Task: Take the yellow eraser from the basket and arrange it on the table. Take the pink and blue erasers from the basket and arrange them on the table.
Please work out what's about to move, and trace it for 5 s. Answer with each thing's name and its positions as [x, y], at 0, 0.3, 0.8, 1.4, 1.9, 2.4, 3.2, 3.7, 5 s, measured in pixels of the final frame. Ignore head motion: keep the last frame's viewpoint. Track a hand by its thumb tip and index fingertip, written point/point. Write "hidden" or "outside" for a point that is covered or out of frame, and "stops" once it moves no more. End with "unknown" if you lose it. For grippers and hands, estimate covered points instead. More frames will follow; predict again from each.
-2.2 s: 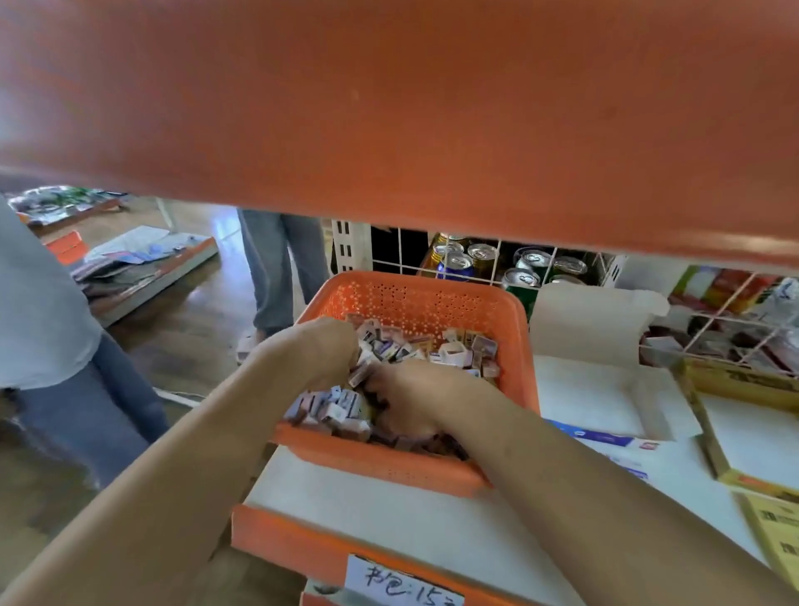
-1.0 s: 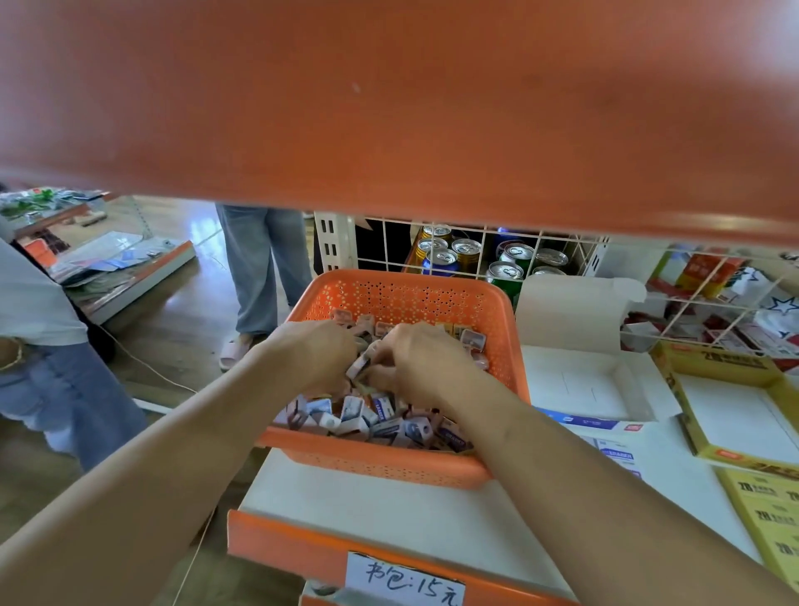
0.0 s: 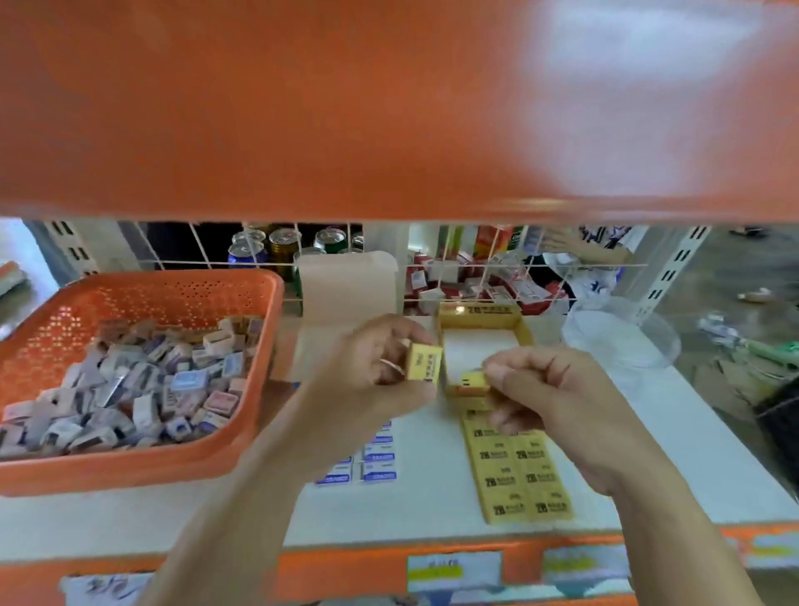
yellow 2B eraser: [423, 362] [516, 414] [518, 439] [550, 450] [570, 469] stops
yellow 2B eraser: [472, 380] [577, 424] [575, 450] [570, 448] [566, 446] [566, 446] hidden hidden hidden
left hand: [440, 388]/[445, 349] [532, 426]/[539, 397] [546, 440]/[543, 407] [576, 456]/[577, 430] [506, 439]/[497, 421] [502, 439]/[490, 421] [49, 402]/[65, 383] [135, 409]/[153, 399] [627, 418]/[633, 408]
right hand: [489, 372]/[485, 380] [581, 393]/[596, 430] [573, 454]/[581, 443] [579, 475]/[578, 446] [592, 486]/[591, 460] [553, 452]/[535, 415] [173, 374]/[169, 364] [197, 383]/[185, 385] [654, 430]/[656, 427]

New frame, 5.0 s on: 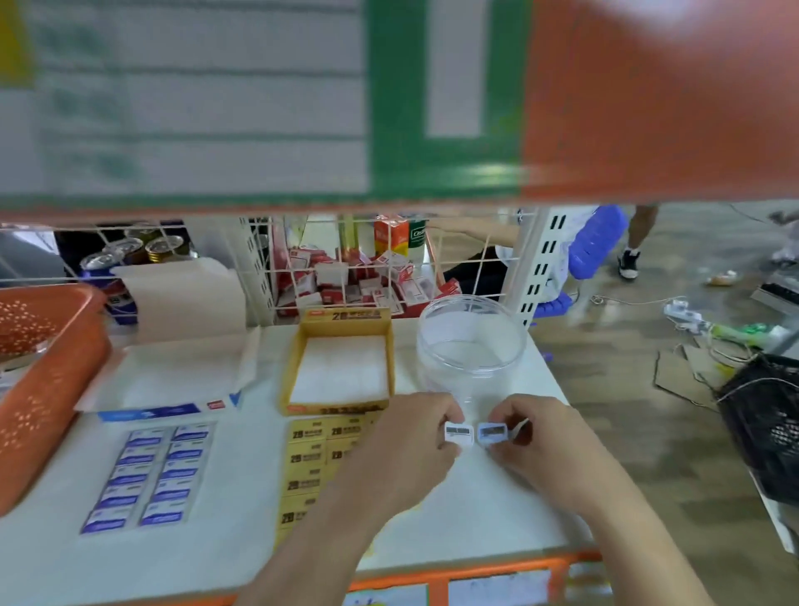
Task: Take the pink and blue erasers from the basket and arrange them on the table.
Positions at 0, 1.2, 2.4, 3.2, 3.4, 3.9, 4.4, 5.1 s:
pale blue sharpener-like eraser: [458, 432] [469, 404] hidden hidden hidden hidden [473, 404] [473, 404]
blue sharpener-like eraser: [492, 432] [498, 403] hidden hidden hidden hidden [499, 402] [499, 402]
blue sharpener-like eraser: hidden hidden hidden hidden hidden outside [71, 375] hidden
pink sharpener-like eraser: hidden hidden hidden hidden hidden outside [157, 400] [503, 443]
left hand: [459, 434]/[467, 422] [473, 407]/[469, 393] outside outside outside outside [106, 393]/[101, 363] [468, 431]/[453, 436]
right hand: [497, 444]/[493, 442] [506, 408]/[495, 393] [47, 436]/[25, 385] outside outside outside [179, 422]/[148, 401] [503, 455]/[503, 454]

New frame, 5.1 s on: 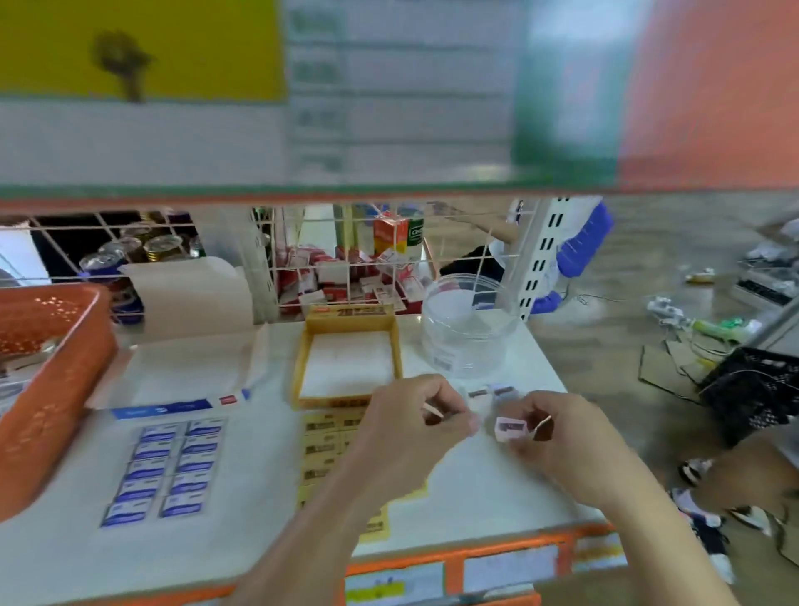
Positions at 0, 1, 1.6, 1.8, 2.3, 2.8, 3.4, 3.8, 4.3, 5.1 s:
pink sharpener-like eraser: [511, 429] [519, 411] [512, 408] stops
pink sharpener-like eraser: hidden hidden hidden hidden hidden hidden hidden hidden outside [204, 371]
left hand: [479, 418]/[466, 423] [502, 409]/[491, 378] [499, 412]/[476, 373] [501, 415]/[475, 373] [490, 406]/[467, 355] [212, 409]/[187, 341] outside outside outside [256, 390]/[250, 373]
right hand: [510, 441]/[511, 439] [518, 421]/[521, 404] [519, 412]/[505, 388] [522, 410]/[502, 380] [518, 400]/[506, 355] [260, 410]/[241, 363] outside [33, 399]/[16, 395] [6, 412]/outside [304, 408]/[287, 397]

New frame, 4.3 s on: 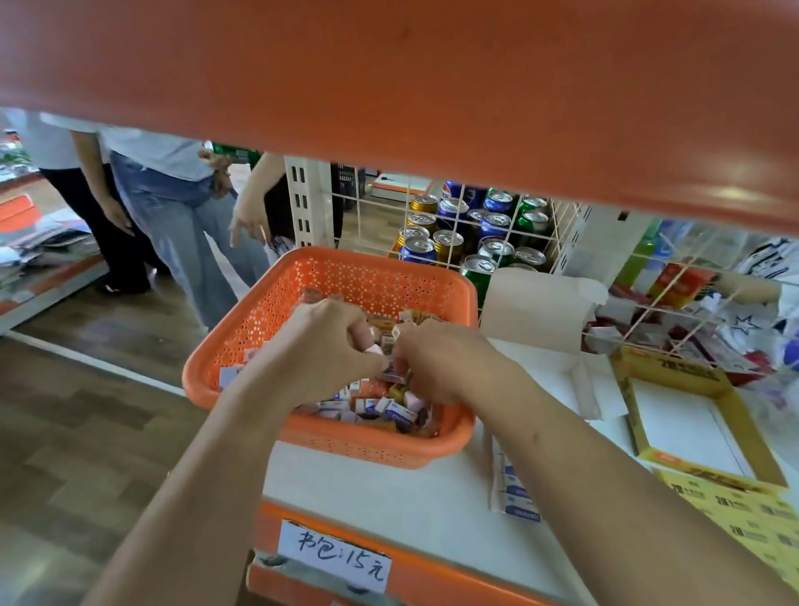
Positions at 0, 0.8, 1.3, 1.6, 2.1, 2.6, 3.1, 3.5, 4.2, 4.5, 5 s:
pink sharpener-like eraser: [373, 352] [739, 433] outside outside outside outside outside outside outside stops
blue sharpener-like eraser: hidden [766, 478] outside outside outside outside outside outside stops
left hand: [384, 354]/[372, 352] [770, 462]/[764, 442] outside outside outside outside outside outside [773, 475]/[737, 391] [409, 383]/[399, 370] [347, 404]/[360, 401]
right hand: [413, 371]/[398, 360] [774, 490]/[774, 475] outside outside outside outside outside outside [781, 492]/[757, 423] [543, 403]/[513, 358] [417, 386]/[418, 386]

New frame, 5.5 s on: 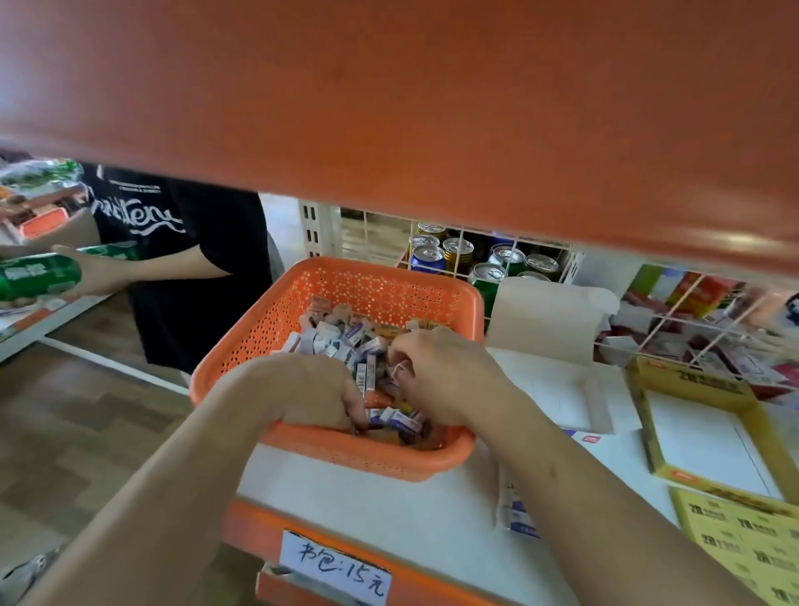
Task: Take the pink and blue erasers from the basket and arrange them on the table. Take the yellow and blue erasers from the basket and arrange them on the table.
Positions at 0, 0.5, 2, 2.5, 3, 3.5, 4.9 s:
pink sharpener-like eraser: [402, 369] [407, 338] outside outside outside outside hidden
left hand: [354, 422]/[369, 432] [358, 415]/[362, 424] outside outside outside outside [323, 384]/[325, 372]
right hand: [404, 366]/[395, 367] [407, 328]/[394, 328] outside outside outside outside [429, 391]/[416, 380]

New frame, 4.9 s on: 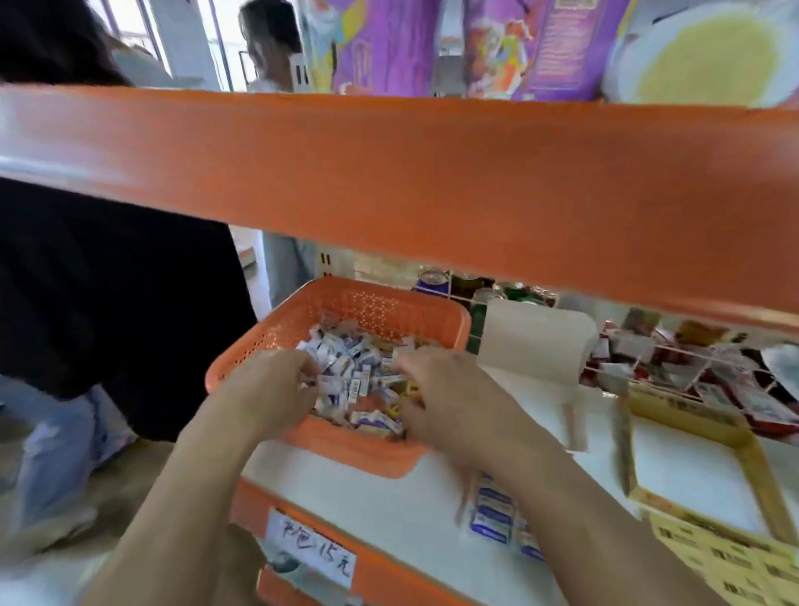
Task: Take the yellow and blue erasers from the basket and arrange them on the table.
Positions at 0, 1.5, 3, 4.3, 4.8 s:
blue and white eraser: hidden [410, 362] [536, 590] [552, 580] [552, 580]
yellow 2B eraser: hidden [396, 408] [484, 562] outside outside
left hand: [316, 383]/[321, 374] [377, 431]/[372, 445] [493, 580]/[496, 551] outside/[707, 584] outside/[708, 600]
right hand: [401, 392]/[393, 382] [431, 354]/[413, 343] [532, 587]/[537, 580] outside outside

